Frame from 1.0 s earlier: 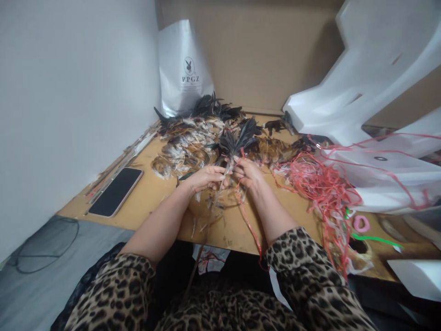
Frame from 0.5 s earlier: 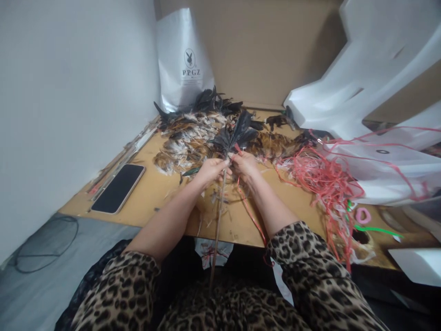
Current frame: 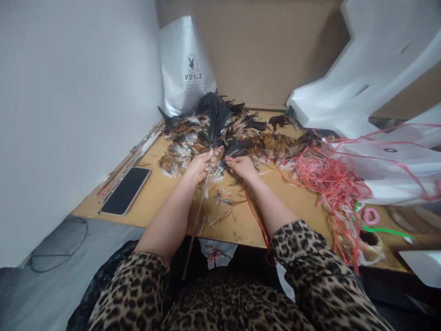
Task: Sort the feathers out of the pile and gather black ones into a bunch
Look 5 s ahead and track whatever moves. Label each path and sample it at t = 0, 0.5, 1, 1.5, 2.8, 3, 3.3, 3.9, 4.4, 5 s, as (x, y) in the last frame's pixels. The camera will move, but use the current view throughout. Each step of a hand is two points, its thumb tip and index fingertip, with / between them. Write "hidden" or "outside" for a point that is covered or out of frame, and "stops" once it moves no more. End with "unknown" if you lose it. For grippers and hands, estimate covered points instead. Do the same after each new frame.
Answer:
black feather bunch on a thin stick: (215, 131) (218, 131) (217, 130) (222, 133) (230, 138) (230, 138) (231, 141) (224, 136) (214, 130) (211, 128)
left hand: (215, 151)/(217, 154) (218, 153)/(219, 156) (216, 154)/(218, 157) (221, 157)/(222, 160) (229, 160)/(229, 164) (228, 159)/(230, 164) (229, 161)/(231, 167) (222, 155)/(223, 162) (213, 151)/(216, 156) (212, 149)/(215, 155)
right hand: (226, 162)/(230, 169) (225, 165)/(226, 169) (225, 163)/(227, 167) (236, 155)/(238, 159) (232, 155)/(233, 161) (231, 155)/(235, 161) (231, 157)/(239, 161) (230, 154)/(234, 162) (220, 163)/(226, 167) (230, 149)/(238, 153)

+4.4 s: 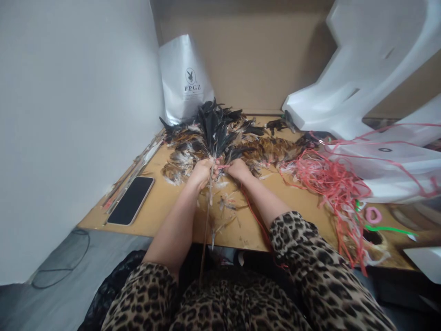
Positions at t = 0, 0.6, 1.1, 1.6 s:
black feather bunch on a thin stick: (215, 138) (212, 136) (225, 143) (228, 142)
left hand: (216, 158)/(219, 163) (214, 156)/(217, 162) (225, 162)/(228, 169) (228, 162)/(230, 169)
right hand: (222, 169)/(228, 172) (232, 155)/(239, 159) (230, 155)/(237, 160) (231, 155)/(234, 160)

